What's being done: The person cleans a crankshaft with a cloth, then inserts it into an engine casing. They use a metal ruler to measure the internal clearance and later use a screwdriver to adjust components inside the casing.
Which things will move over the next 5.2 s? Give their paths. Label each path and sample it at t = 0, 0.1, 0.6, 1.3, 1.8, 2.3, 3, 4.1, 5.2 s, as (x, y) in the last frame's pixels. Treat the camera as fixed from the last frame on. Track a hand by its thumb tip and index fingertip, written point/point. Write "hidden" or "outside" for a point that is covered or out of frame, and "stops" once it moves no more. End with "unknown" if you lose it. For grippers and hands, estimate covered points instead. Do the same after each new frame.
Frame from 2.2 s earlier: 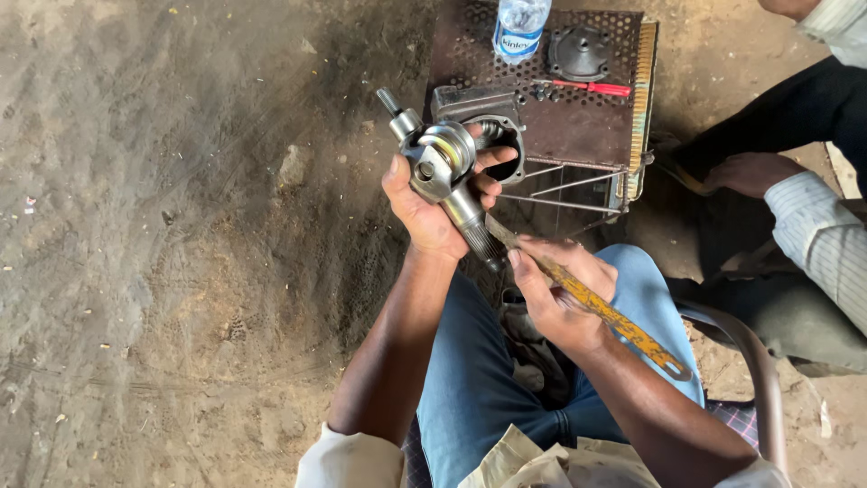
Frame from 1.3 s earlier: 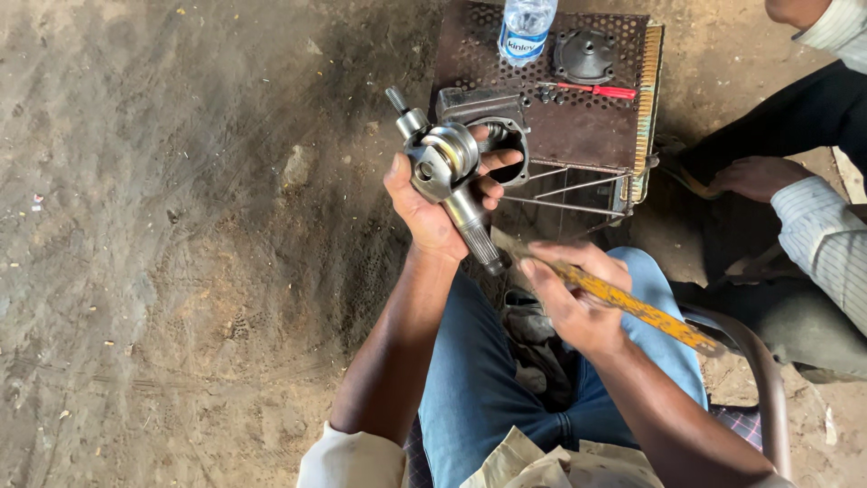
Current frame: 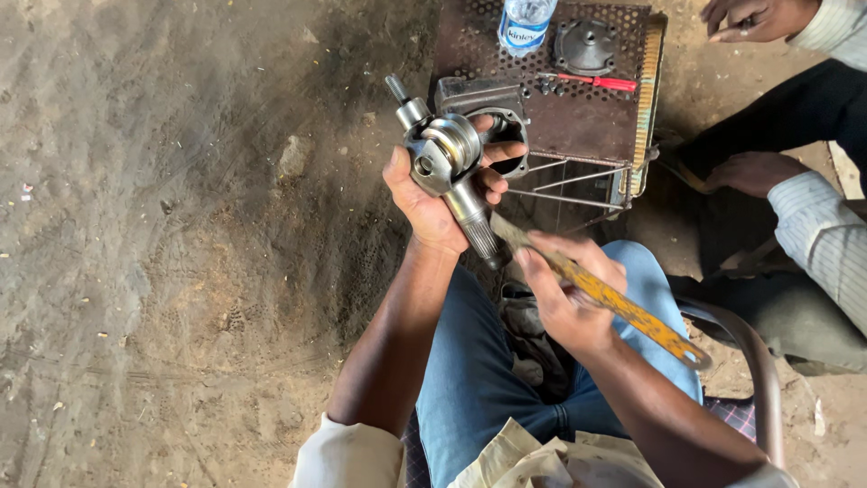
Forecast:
worn yellow metal ruler: (599, 290) (598, 287) (604, 302) (611, 288) (602, 291) (608, 295) (601, 289) (595, 291) (632, 295)
right hand: (527, 253)/(540, 240) (524, 253)/(538, 240) (531, 250)/(545, 238) (534, 250)/(547, 238) (529, 255)/(542, 244) (533, 255)/(544, 243) (528, 251)/(539, 240) (522, 252)/(535, 241) (552, 264)/(568, 251)

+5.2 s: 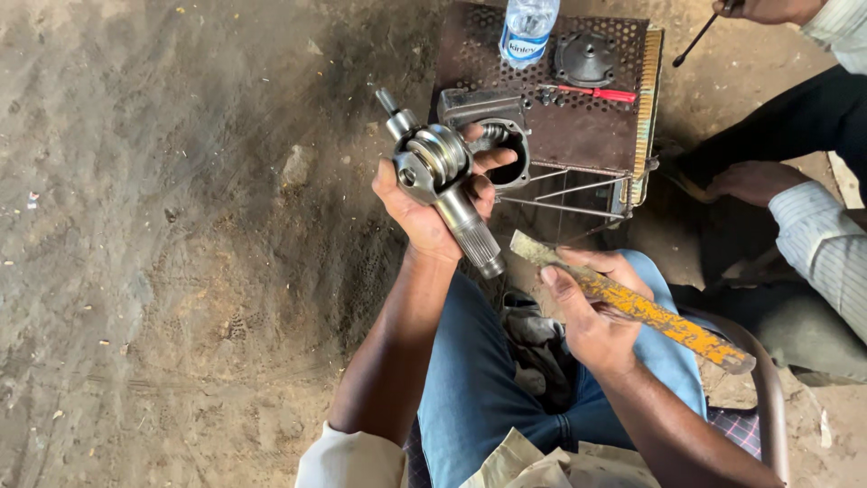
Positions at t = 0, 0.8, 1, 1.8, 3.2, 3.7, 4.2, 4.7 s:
steel crankshaft with roller and splined end: (436, 174) (441, 177) (440, 177) (435, 171) (434, 174) (431, 161) (431, 157) (452, 164)
worn yellow metal ruler: (631, 302) (593, 303) (606, 321) (630, 297) (644, 255) (585, 137) (578, 150) (578, 150)
left hand: (368, 162)/(475, 131) (376, 166)/(488, 132) (372, 164)/(486, 136) (367, 159)/(480, 126) (368, 161)/(478, 119) (367, 150)/(468, 117) (367, 150)/(470, 114) (390, 145)/(492, 122)
right hand: (551, 271)/(568, 258) (519, 268)/(532, 256) (525, 269)/(538, 262) (548, 268)/(566, 253) (584, 226)/(587, 218) (559, 162)/(563, 158) (528, 309)/(535, 287) (547, 367)/(543, 338)

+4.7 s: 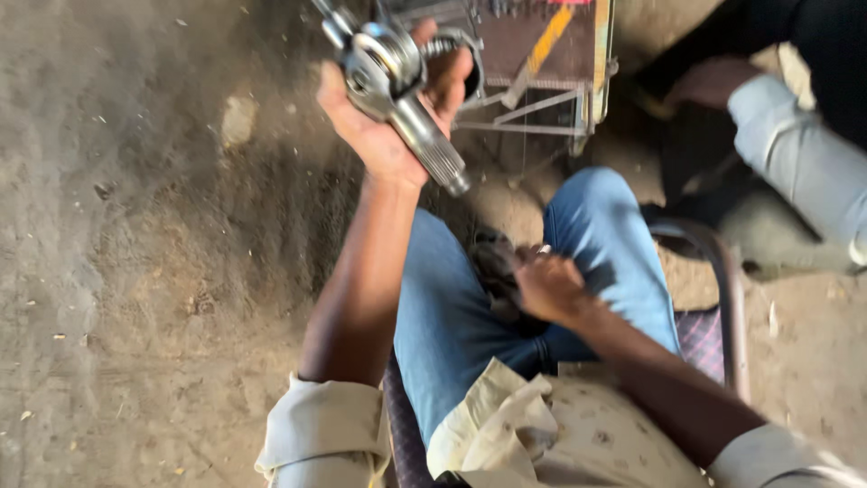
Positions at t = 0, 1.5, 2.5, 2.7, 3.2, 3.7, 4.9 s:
steel crankshaft with roller and splined end: (389, 81) (380, 101) (414, 95) (422, 110) (412, 122) (417, 118) (398, 106)
grey-white cleaning cloth: (515, 281) (429, 172) (453, 183) (462, 191) (459, 191) (461, 178) (456, 174)
left hand: (313, 66)/(426, 24) (334, 101)/(403, 46) (413, 88)/(427, 58) (404, 109)/(445, 68) (380, 124)/(434, 71) (395, 108)/(426, 77) (372, 103)/(407, 63)
right hand: (524, 291)/(517, 264) (440, 189)/(451, 139) (459, 178)/(489, 162) (469, 176)/(477, 170) (480, 119)/(484, 92) (395, 391)/(397, 340) (484, 423)/(485, 389)

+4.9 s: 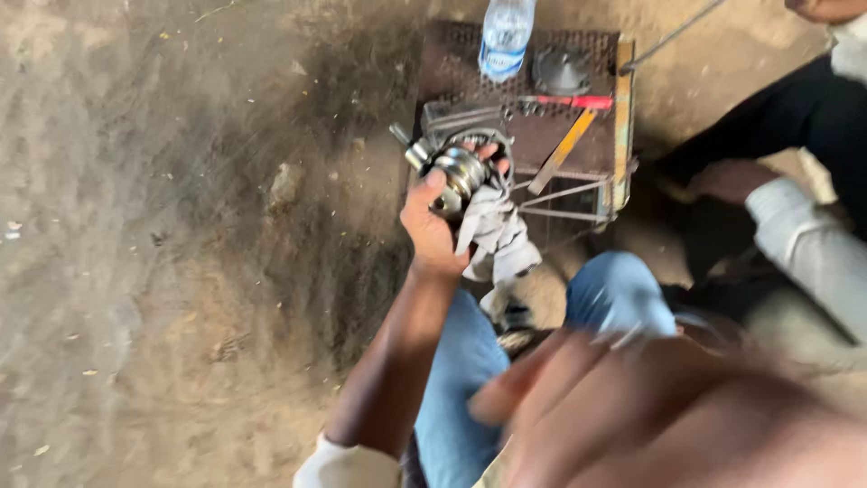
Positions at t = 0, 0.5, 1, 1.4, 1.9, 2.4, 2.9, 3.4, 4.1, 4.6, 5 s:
steel crankshaft with roller and splined end: (452, 178) (444, 189) (461, 176) (499, 204) (506, 219) (493, 230) (532, 222) (511, 214) (510, 217) (512, 208) (517, 219)
grey-white cleaning cloth: (496, 237) (500, 251) (486, 218) (518, 278) (529, 304) (517, 321) (530, 292) (533, 286) (571, 196) (543, 251) (621, 212)
left hand: (432, 173)/(464, 146) (415, 179)/(450, 142) (445, 176)/(465, 147) (492, 203)/(511, 156) (497, 210)/(519, 180) (438, 202)/(495, 173) (512, 219)/(527, 156) (503, 229)/(533, 179) (536, 256)/(531, 181) (548, 222)/(505, 157) (544, 240)/(527, 169)
right hand: (536, 420)/(533, 398) (535, 266)/(526, 234) (490, 261)/(501, 208) (494, 257)/(510, 216) (520, 262)/(505, 257) (530, 247)/(491, 296) (513, 271)/(514, 248) (518, 269)/(528, 258) (545, 230)/(540, 211) (556, 270)/(549, 264) (595, 251)/(607, 218)

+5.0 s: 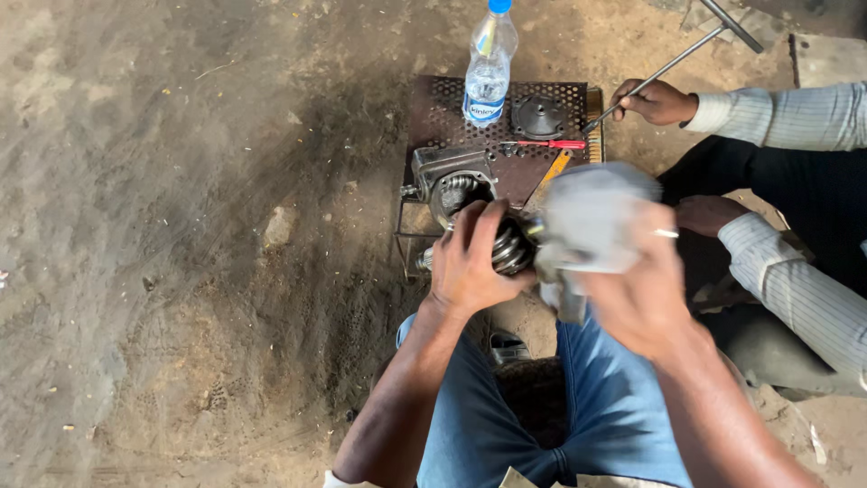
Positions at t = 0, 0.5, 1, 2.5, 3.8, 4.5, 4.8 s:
steel crankshaft with roller and splined end: (497, 244) (499, 248) (494, 242) (496, 234) (511, 247) (524, 256) (490, 232)
grey-white cleaning cloth: (591, 230) (551, 269) (553, 223) (535, 227) (574, 233) (579, 270) (575, 337)
left hand: (525, 261)/(502, 198) (519, 271)/(518, 212) (516, 259)/(508, 201) (528, 244)/(483, 192) (538, 262)/(502, 207) (544, 264)/(518, 211) (518, 241)/(475, 195)
right hand: (571, 269)/(579, 237) (548, 257)/(563, 232) (555, 195)/(560, 194) (530, 236)/(535, 215) (583, 200)/(577, 196) (576, 274)/(581, 252) (594, 306)/(576, 323)

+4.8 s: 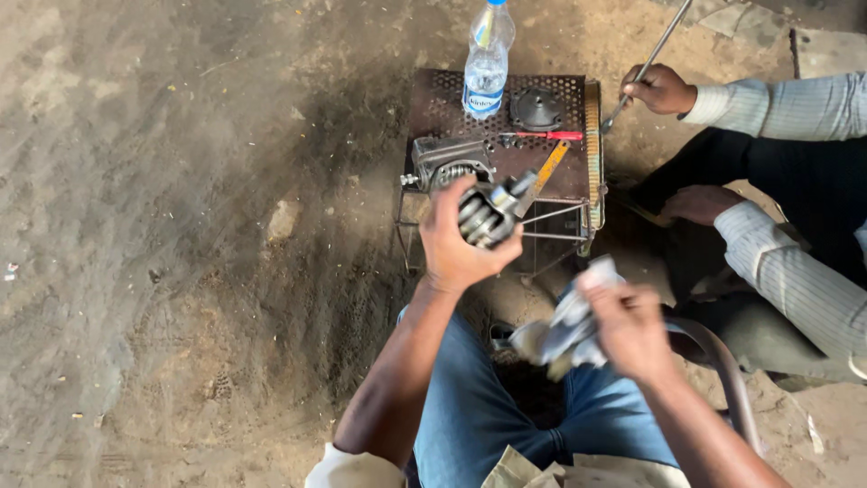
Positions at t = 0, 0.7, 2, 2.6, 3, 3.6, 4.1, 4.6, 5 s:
steel crankshaft with roller and splined end: (489, 216) (488, 226) (492, 242) (480, 236) (442, 194) (406, 178) (413, 202) stops
grey-white cleaning cloth: (573, 323) (513, 382) (534, 400) stops
left hand: (516, 225)/(474, 179) (520, 240)/(478, 187) (524, 270)/(493, 205) (496, 265)/(483, 192) (444, 212)/(442, 155) (407, 167)/(393, 155) (404, 186)/(400, 180) (409, 186)/(382, 176) (403, 180)/(374, 162)
right hand: (591, 290)/(574, 308) (526, 397)/(517, 384) (529, 214)/(529, 180) (536, 199)/(523, 158) (561, 118)/(535, 107) (450, 221)/(435, 224) (426, 250)/(420, 245) (427, 256)/(423, 237) (428, 254)/(424, 233)

